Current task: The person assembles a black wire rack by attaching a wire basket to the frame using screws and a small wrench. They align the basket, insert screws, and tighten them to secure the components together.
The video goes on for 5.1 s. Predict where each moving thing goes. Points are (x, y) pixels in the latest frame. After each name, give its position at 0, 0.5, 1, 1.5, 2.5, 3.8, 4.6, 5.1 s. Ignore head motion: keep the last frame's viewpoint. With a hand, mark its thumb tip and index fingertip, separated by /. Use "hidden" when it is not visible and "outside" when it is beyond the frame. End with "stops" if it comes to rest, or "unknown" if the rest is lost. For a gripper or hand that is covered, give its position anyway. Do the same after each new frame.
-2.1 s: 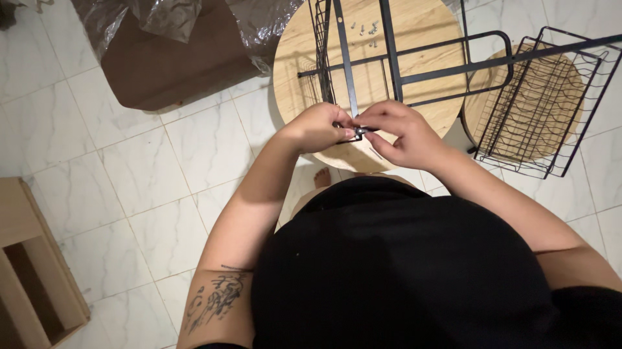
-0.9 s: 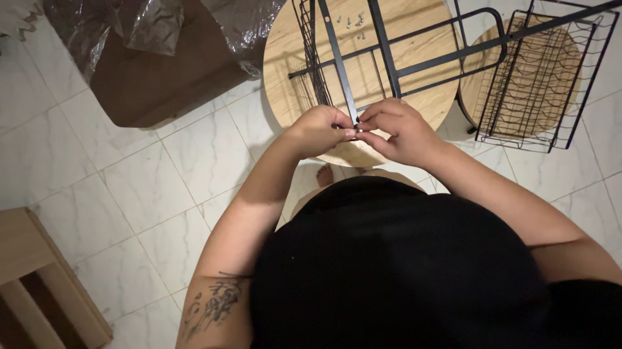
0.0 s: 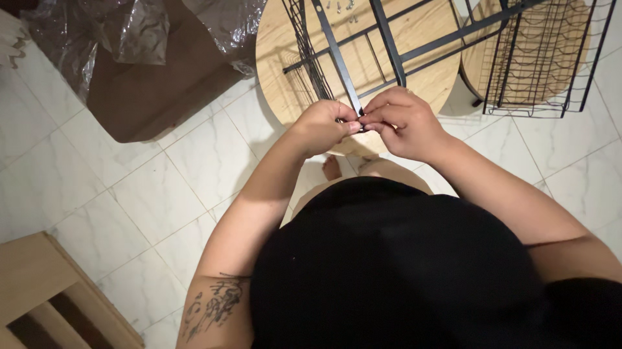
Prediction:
black metal rack frame: (403, 37) (395, 48) (394, 43) (384, 46) (374, 54) (416, 34) (412, 19) (413, 21)
narrow black wire basket: (307, 50) (314, 61) (320, 74) (314, 75) (304, 75) (328, 56) (315, 36) (313, 36)
small silver wrench: hidden (400, 98) (400, 98) (400, 98) (402, 114) (459, 90) (397, 106) (394, 103)
small silver nut: (362, 126) (354, 130) (344, 155) (338, 153) (323, 156) (373, 136) (367, 109) (367, 108)
left hand: (360, 127)/(359, 129) (345, 134)/(348, 130) (338, 159)/(342, 156) (333, 156)/(335, 155) (318, 157)/(321, 154) (366, 138)/(366, 135) (360, 112)/(361, 116) (360, 112)/(361, 116)
right hand: (366, 124)/(362, 121) (435, 100)/(432, 96) (400, 122)/(404, 122) (394, 125)/(397, 125) (399, 133)/(402, 131) (449, 105)/(447, 102) (393, 100)/(388, 98) (392, 100)/(387, 98)

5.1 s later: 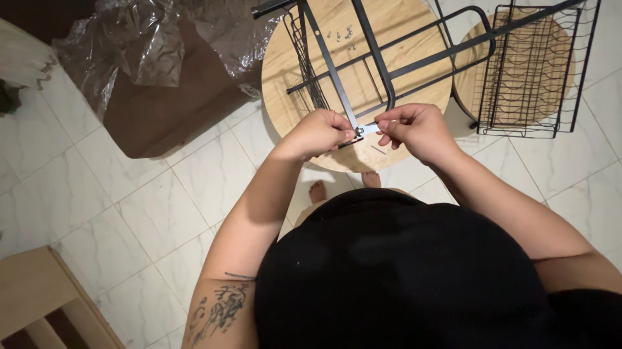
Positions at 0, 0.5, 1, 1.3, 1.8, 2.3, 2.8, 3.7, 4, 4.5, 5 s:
small silver wrench: (372, 128) (372, 129) (373, 137) (368, 149) (375, 138) (365, 141) (363, 136) hidden hidden (353, 133) (354, 129)
right hand: (382, 123)/(377, 122) (380, 124)/(377, 123) (380, 136)/(376, 135) (370, 147)/(367, 147) (372, 148)/(373, 136) (366, 171)/(359, 145) (368, 166)/(359, 146) (353, 156)/(353, 144) (346, 150)/(349, 143) (342, 136)/(347, 135) (339, 125)/(344, 125)

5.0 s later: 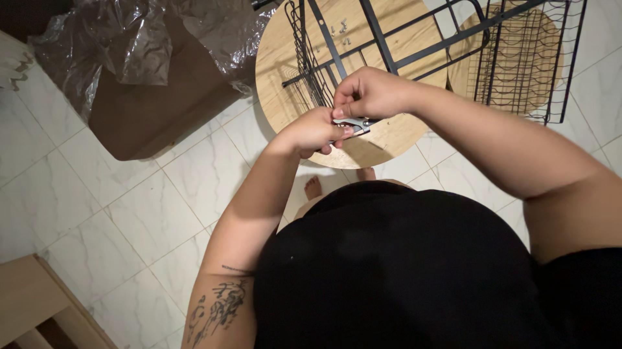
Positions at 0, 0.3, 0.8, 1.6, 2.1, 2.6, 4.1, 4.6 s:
left hand: (352, 132)/(344, 136) (348, 134)/(353, 133) (346, 135)/(356, 132) (351, 135)/(360, 132) (350, 139)/(357, 134) stops
right hand: (336, 117)/(341, 118) (334, 109)/(340, 113) (338, 103)/(344, 107) (340, 107)/(334, 109) (339, 114)/(337, 110) (347, 102)/(349, 102) (376, 109)/(358, 106) (383, 109)/(366, 104)

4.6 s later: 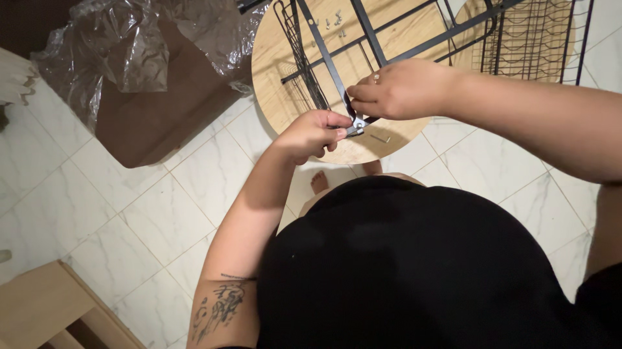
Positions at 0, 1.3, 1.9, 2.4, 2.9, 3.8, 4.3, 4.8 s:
black metal rack frame: (395, 37) (391, 45) (382, 48) (372, 47) (377, 46) (361, 38) (367, 35) (377, 33)
narrow black wire basket: (301, 56) (310, 81) (310, 79) (308, 72) (309, 80) (298, 88) (293, 88) (293, 91)
small silver wrench: (357, 115) hidden (404, 129) hidden hidden hidden hidden hidden
small silver nut: (360, 124) (346, 147) (336, 153) (336, 147) (343, 149) (340, 143) (334, 152) (347, 150)
left hand: (341, 135)/(354, 126) (334, 150)/(340, 144) (324, 158)/(332, 146) (321, 155)/(330, 139) (328, 156)/(336, 145) (326, 147)/(332, 143) (321, 161)/(326, 149) (333, 155)/(327, 139)
right hand: (380, 104)/(363, 99) (446, 57)/(430, 76) (404, 126)/(407, 127) (373, 141)/(374, 137) (373, 125)/(372, 127) (311, 66)/(310, 61) (380, 143)/(379, 145) (338, 44)/(335, 41)

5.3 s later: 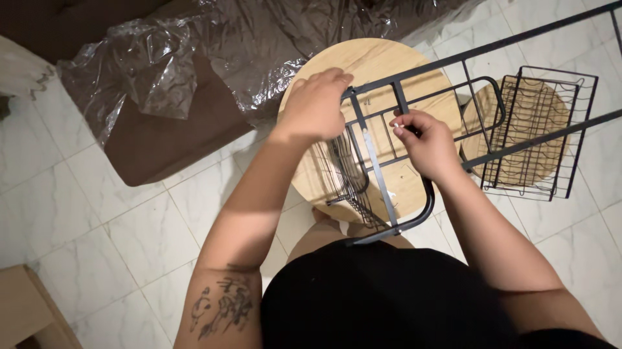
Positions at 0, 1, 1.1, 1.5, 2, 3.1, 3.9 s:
black metal rack frame: (442, 126) (431, 137) stops
narrow black wire basket: (350, 174) (342, 181) (342, 182) (339, 180) stops
left hand: (332, 108)/(349, 76) (335, 109)/(337, 100) (334, 110)/(334, 101) (333, 113)/(332, 105) (333, 121)/(334, 109) (338, 127)/(346, 111) (339, 131)/(348, 115)
right hand: (395, 128)/(395, 124) (347, 126)/(339, 124) (347, 122)/(339, 121) (349, 116)/(341, 111) (348, 118)/(344, 114) (356, 133)/(353, 129) (350, 135)/(345, 132)

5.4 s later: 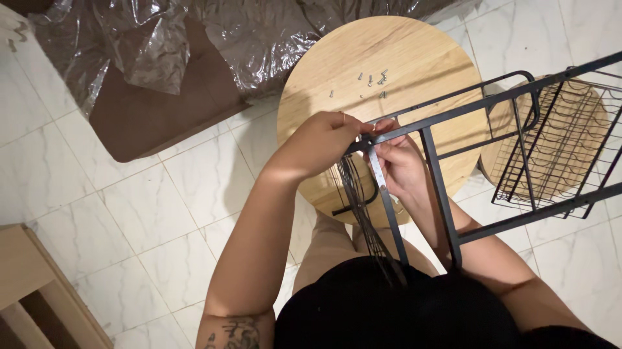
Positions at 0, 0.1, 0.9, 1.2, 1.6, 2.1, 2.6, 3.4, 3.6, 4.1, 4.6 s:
black metal rack frame: (471, 170) (473, 169) (470, 160) (470, 161) (465, 155) (467, 154) (461, 154) (452, 136) (455, 133) (467, 134) (466, 146)
narrow black wire basket: (360, 208) (360, 208) (362, 200) (362, 200) (361, 196) (366, 190) (368, 185) (369, 180) (367, 181) (364, 180) (359, 176)
small silver nut: hidden hidden hidden hidden hidden hidden (412, 264) (406, 261) (406, 258) (408, 248) (410, 240)
small silver screw: (372, 140) (372, 138) (366, 127) (363, 124) (360, 118) (368, 114) (366, 106) (351, 98) (354, 99) (363, 100) (362, 95)
left hand: (360, 128)/(368, 131) (360, 131)/(371, 129) (361, 137)/(371, 118) (361, 135)/(367, 115) (355, 127)/(353, 112) (359, 120)/(364, 97) (357, 114)/(364, 96) (343, 105)/(349, 95) (350, 107)/(354, 94) (353, 105)/(366, 93) (352, 99)/(359, 78)
right hand: (378, 143)/(378, 129) (378, 140)/(375, 127) (376, 129)/(373, 113) (374, 129)/(371, 107) (380, 126)/(368, 102) (385, 132)/(389, 93) (407, 144)/(408, 125) (380, 172)/(379, 169) (384, 173)/(382, 172) (460, 227)/(456, 222) (371, 106)/(364, 92)

